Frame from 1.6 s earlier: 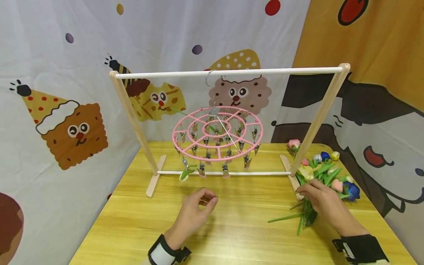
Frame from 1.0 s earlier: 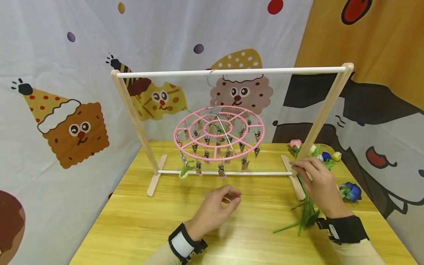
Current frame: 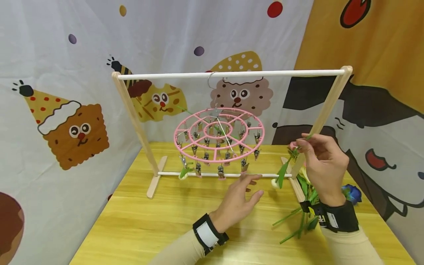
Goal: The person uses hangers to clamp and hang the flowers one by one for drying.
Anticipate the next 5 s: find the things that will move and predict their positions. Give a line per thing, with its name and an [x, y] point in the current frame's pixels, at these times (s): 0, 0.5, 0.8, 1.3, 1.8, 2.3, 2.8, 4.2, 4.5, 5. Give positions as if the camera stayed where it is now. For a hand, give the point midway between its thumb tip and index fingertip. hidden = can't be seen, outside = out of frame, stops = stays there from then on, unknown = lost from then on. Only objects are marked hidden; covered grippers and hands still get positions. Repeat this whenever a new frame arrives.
white tulip with green stem: [290, 158] [267, 175] [264, 178] [258, 180] [256, 178] [253, 175] [250, 177] [242, 175] stops
left hand: [266, 185] [263, 185] [257, 191] [242, 189] [230, 182] [237, 171] [237, 170] [231, 168] stops
right hand: [306, 140] [295, 154] [281, 166] [272, 172] [268, 169] [263, 168] [260, 169] [251, 171] stops

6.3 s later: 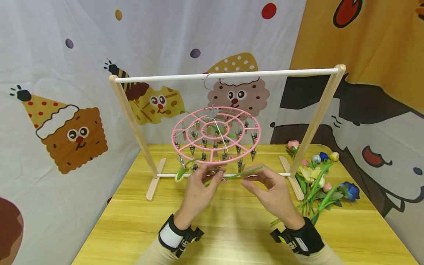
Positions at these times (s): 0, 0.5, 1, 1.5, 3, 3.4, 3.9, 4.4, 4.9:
white tulip with green stem: [227, 177] [222, 175] [219, 173] [217, 173] [226, 172] stops
white tulip with green stem: [302, 205] [302, 205] [302, 205] [302, 205] [293, 189] [284, 172] [283, 167] [277, 164] [271, 169]
left hand: [225, 170] [219, 169] [213, 169] [204, 173] [230, 202] [240, 200] [246, 193] [247, 191] [236, 173]
right hand: [247, 181] [257, 182] [272, 182] [289, 190] [302, 195] [297, 183] [291, 175] [284, 172] [282, 169]

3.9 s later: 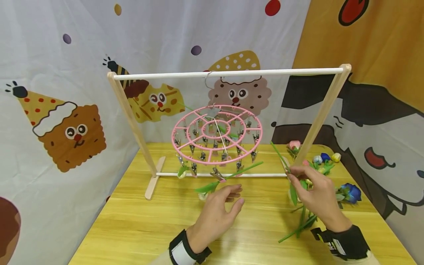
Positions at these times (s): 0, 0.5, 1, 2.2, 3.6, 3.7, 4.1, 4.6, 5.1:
white tulip with green stem: [288, 173] [283, 171] [276, 177] [271, 178] [263, 179] [261, 179] [255, 181] [252, 180] [247, 177]
left hand: [246, 194] [247, 192] [237, 174] [208, 163] [232, 182] [234, 179] [239, 171] [240, 167] [227, 167]
right hand: [293, 176] [286, 173] [283, 171] [281, 172] [274, 172] [273, 171] [269, 170] [264, 172] [255, 173]

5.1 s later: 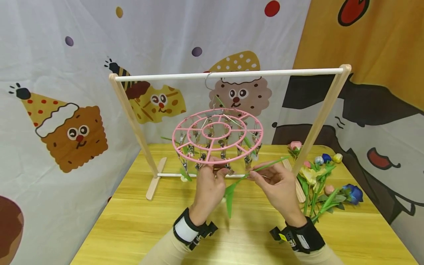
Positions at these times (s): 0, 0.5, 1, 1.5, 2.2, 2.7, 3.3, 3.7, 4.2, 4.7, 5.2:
white tulip with green stem: [246, 176] [237, 175] [236, 174] [237, 173] [235, 176] [230, 177] [223, 177] [217, 178] [208, 177] [202, 177] [198, 175]
left hand: [228, 168] [224, 171] [223, 169] [227, 164] [230, 170] [226, 170] [218, 170] [213, 169] [204, 168] [198, 167] [190, 172]
right hand: [256, 174] [249, 175] [246, 175] [247, 175] [245, 178] [246, 180] [257, 182] [267, 184] [279, 183] [294, 187] [307, 200]

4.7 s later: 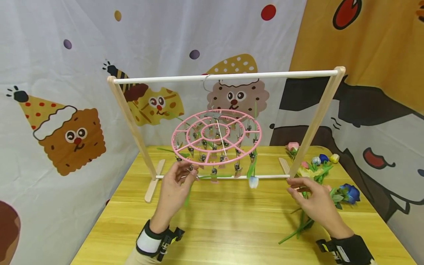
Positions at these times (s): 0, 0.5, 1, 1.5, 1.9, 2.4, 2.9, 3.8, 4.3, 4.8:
yellow flower with dark leaf: [307, 175] [307, 175] [308, 183] [310, 181] [315, 179] [305, 177] [275, 185] [237, 204] [238, 198] [238, 194]
left hand: [197, 168] [189, 173] [186, 183] [205, 197] [218, 202] [229, 204] [240, 199] [255, 201] [248, 201] [237, 192]
right hand: [292, 187] [305, 200] [308, 209] [303, 202] [301, 193] [290, 184] [277, 188] [256, 187] [269, 171] [273, 168]

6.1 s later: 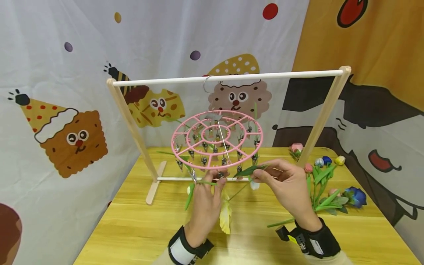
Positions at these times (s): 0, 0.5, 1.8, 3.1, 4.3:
yellow flower with dark leaf: [239, 191] [228, 188] [225, 181] [226, 183] [211, 182]
left hand: [229, 176] [223, 176] [220, 177] [220, 174] [205, 171]
right hand: [261, 172] [249, 170] [243, 172] [245, 178] [263, 186]

